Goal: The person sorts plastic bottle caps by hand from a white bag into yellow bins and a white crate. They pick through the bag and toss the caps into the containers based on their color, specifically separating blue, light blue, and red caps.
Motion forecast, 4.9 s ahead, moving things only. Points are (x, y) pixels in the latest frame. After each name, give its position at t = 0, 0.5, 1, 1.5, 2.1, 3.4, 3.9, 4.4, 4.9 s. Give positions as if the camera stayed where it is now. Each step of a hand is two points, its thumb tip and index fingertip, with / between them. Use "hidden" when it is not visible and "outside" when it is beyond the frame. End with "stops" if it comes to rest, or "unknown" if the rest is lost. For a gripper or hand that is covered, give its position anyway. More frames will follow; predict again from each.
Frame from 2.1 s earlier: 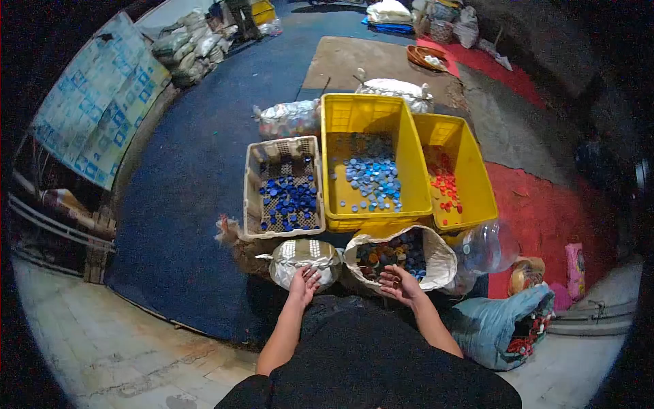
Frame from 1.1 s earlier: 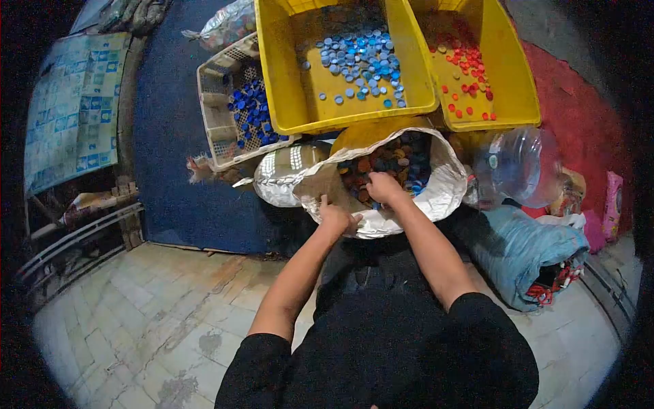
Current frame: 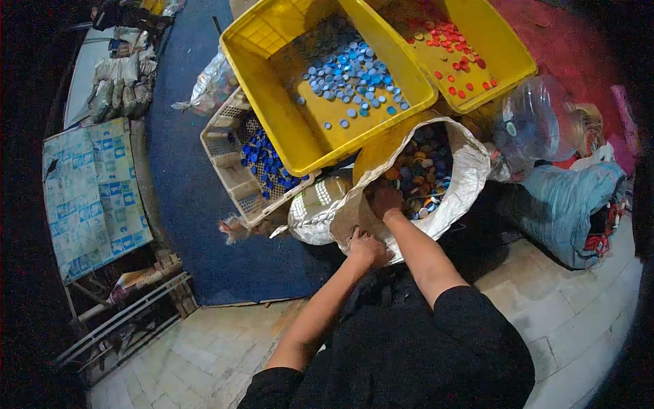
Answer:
left hand: (391, 254)/(380, 246) (392, 253)/(381, 247) (380, 223)/(377, 216) (383, 209)/(380, 196) (380, 203)/(376, 191) (419, 210)/(406, 203) (386, 152)/(378, 142) (387, 189)/(385, 186) (368, 182)/(361, 178)
right hand: (372, 196)/(377, 185) (373, 190)/(375, 182) (387, 185)/(387, 167) (412, 187)/(410, 194) (438, 171)/(445, 168) (451, 162)/(450, 147) (431, 146)/(429, 131) (433, 157)/(437, 144) (440, 179)/(437, 180)

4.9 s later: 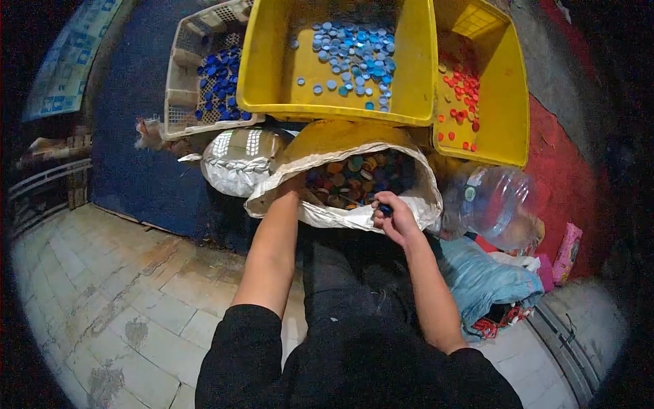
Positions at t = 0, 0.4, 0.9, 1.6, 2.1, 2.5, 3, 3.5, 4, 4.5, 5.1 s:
open white woven bag of mixed caps: (347, 182) (347, 182) (347, 182) (347, 182) (347, 182) (347, 182) (347, 182) (351, 190) (362, 183) (354, 182) (354, 182)
dark blue bottle cap: hidden (329, 185) (356, 202) (328, 217) (314, 230) (274, 235) hidden hidden hidden hidden hidden
handful of dark blue caps: (385, 210) (387, 205) (379, 201) (379, 194) (379, 190) (319, 233) hidden hidden hidden hidden hidden
left hand: (308, 157)/(302, 150) (325, 182)/(323, 180) (352, 196)/(361, 195) (325, 204)/(329, 210) (311, 208)/(323, 211) (263, 210)/(287, 212) (125, 148)/(151, 129) (298, 183)/(300, 181) (289, 128)/(302, 128) (348, 190)/(343, 181) (370, 135)/(365, 118)
right hand: (384, 197)/(380, 196) (389, 191)/(382, 190) (390, 176)/(370, 188) (397, 150)/(402, 144) (382, 190)/(376, 184) (330, 209)/(309, 214) (199, 107)/(220, 100) (393, 186)/(409, 165) (448, 170)/(440, 149) (404, 137)/(407, 130) (392, 176)/(399, 173)

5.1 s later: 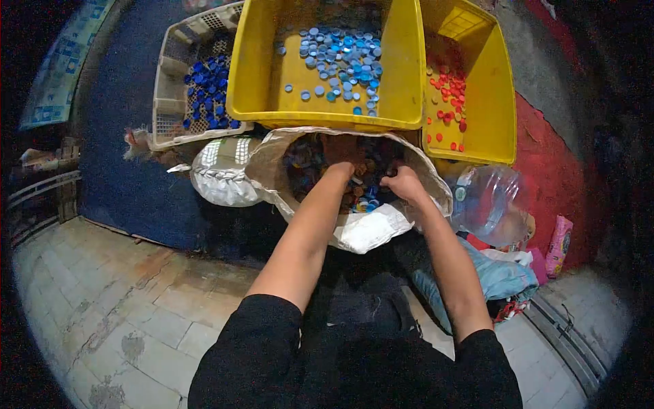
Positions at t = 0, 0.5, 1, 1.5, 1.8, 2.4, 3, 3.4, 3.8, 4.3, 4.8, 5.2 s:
handful of dark blue caps: hidden hidden hidden hidden (335, 187) (288, 219) (275, 222) (190, 189) hidden hidden hidden hidden
handful of dark blue caps: hidden hidden hidden hidden (367, 190) (349, 208) (326, 231) (229, 192) hidden hidden hidden hidden
left hand: (359, 140)/(354, 124) (350, 151)/(350, 132) (326, 196)/(338, 173) (344, 162)/(336, 142) (334, 187)/(335, 183) (280, 209)/(293, 205) (255, 201)/(280, 199) (164, 167)/(194, 168) (122, 158)/(148, 143) (248, 204)/(257, 201) (341, 172)/(331, 169) (351, 163)/(349, 141)
right hand: (383, 180)/(389, 176) (378, 141)/(381, 135) (366, 185)/(371, 179) (368, 190)/(365, 191) (365, 171)/(359, 171) (317, 143)/(319, 130) (322, 211)/(315, 196) (227, 165)/(219, 171) (238, 171)/(245, 156) (345, 243)/(342, 233) (364, 151)/(370, 140) (363, 162)/(367, 149)

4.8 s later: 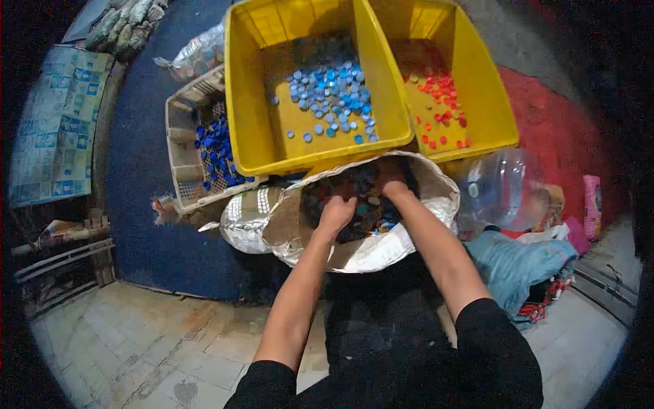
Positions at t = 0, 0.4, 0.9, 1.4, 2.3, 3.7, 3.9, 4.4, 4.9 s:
open white woven bag of mixed caps: (361, 211) (361, 211) (361, 211) (361, 211) (361, 211) (365, 224) (364, 228) (357, 228) (354, 228)
large light blue lid: hidden hidden (395, 214) (385, 220) (409, 207) hidden hidden hidden hidden
left hand: (353, 201)/(344, 200) (362, 190)/(354, 171) (361, 209)/(349, 206) (350, 236)/(334, 231) (335, 171)/(331, 163) (360, 267)/(357, 262) (355, 276)/(353, 272) (343, 282)/(338, 278) (343, 280)/(337, 275)
right hand: (371, 176)/(375, 164) (372, 186)/(373, 173) (402, 209)/(404, 206) (390, 215)/(390, 208) (411, 201)/(410, 204) (387, 268)/(392, 260) (384, 271)/(389, 263) (367, 254)/(367, 252) (380, 219)/(380, 212)

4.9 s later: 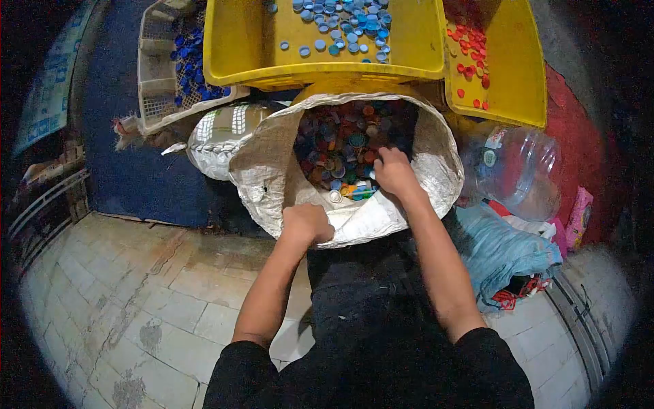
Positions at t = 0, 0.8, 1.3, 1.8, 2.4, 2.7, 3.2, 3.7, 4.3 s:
handful of light blue caps: hidden hidden hidden (398, 150) (396, 154) (395, 157) (393, 162) (442, 235) hidden
left hand: (322, 229)/(316, 220) (342, 164)/(330, 152) (303, 138)/(299, 128) (332, 138)/(323, 119) (335, 133)/(319, 116) (303, 169)/(302, 168) (330, 125)/(316, 126) (393, 187)/(396, 193) outside
right hand: (378, 161)/(380, 153) (405, 151)/(411, 144) (392, 142)/(400, 126) (389, 156)/(400, 148) (341, 111)/(349, 94) (372, 141)/(370, 135) (412, 143)/(388, 145) (454, 223)/(438, 216) (533, 88)/(485, 53)

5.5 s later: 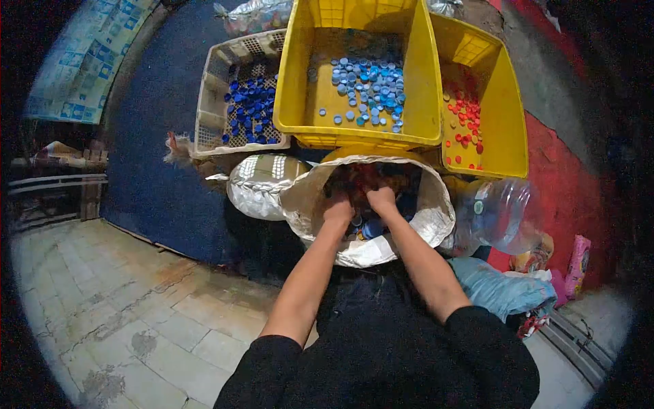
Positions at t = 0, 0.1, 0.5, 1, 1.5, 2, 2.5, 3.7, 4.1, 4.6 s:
handful of red caps: hidden hidden hidden hidden hidden (351, 190) (334, 224) (350, 232) (367, 232) (389, 248)
handful of red caps: hidden hidden hidden hidden hidden hidden hidden (395, 202) (415, 227) (441, 261)
left hand: (354, 211)/(343, 200) (351, 199)/(344, 188) (351, 197)/(342, 179) (354, 199)/(346, 207) (345, 171)/(342, 164) (343, 191)/(338, 193) (329, 219)/(333, 223) (349, 222)/(352, 222) (369, 224)/(374, 227) (387, 223)/(399, 235)
right hand: (366, 189)/(370, 180) (378, 185)/(381, 183) (368, 171)/(375, 160) (372, 175)/(375, 165) (390, 179)/(385, 185) (353, 166)/(359, 162) (361, 171)/(365, 166) (386, 206)/(385, 206) (412, 224)/(410, 217) (456, 243)/(441, 243)

